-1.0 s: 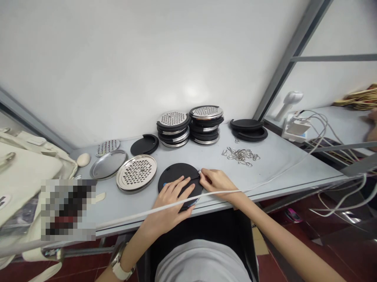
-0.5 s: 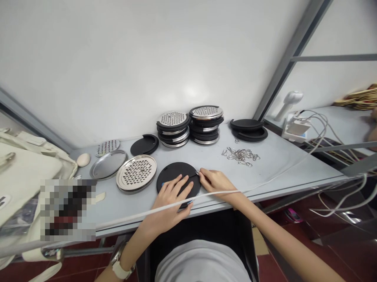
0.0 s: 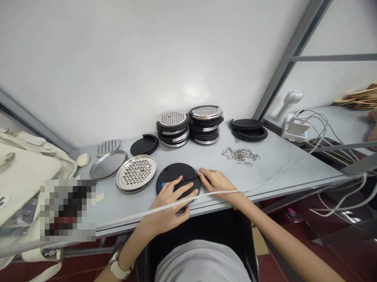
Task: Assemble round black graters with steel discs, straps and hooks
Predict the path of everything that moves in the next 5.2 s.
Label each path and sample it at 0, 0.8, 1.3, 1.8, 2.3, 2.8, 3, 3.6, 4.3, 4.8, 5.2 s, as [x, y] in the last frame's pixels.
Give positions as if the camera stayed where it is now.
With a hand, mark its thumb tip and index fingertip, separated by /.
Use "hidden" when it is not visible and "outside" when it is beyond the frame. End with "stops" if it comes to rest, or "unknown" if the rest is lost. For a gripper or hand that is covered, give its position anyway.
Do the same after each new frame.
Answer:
left hand: [186, 205]/[199, 192] [189, 202]/[197, 188] [187, 208]/[200, 192] [188, 206]/[199, 192] [188, 206]/[199, 191] [188, 206]/[199, 191] [188, 206]/[199, 192] [188, 206]/[199, 191] [190, 206]/[198, 191] [189, 202]/[197, 187] [187, 200]/[195, 185]

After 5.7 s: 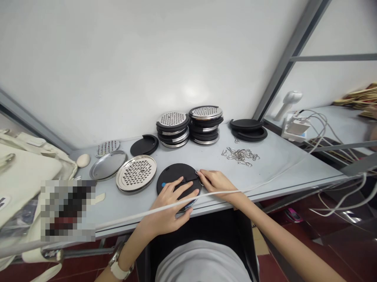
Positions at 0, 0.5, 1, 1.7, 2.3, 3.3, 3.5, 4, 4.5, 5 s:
right hand: [199, 174]/[202, 182] [200, 176]/[204, 186] [201, 178]/[204, 186] [201, 180]/[207, 188] [200, 177]/[204, 184] [200, 174]/[203, 180] [199, 174]/[203, 181] [199, 173]/[199, 177] [199, 174]/[202, 181] [199, 176]/[203, 183]

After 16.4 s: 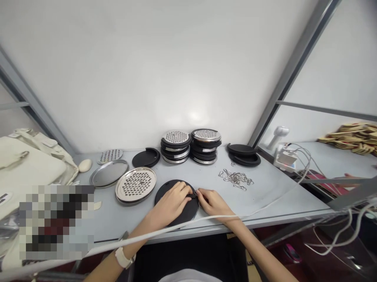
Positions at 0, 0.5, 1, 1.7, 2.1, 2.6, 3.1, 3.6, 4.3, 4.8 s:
left hand: [190, 197]/[194, 197] [192, 196]/[198, 190] stops

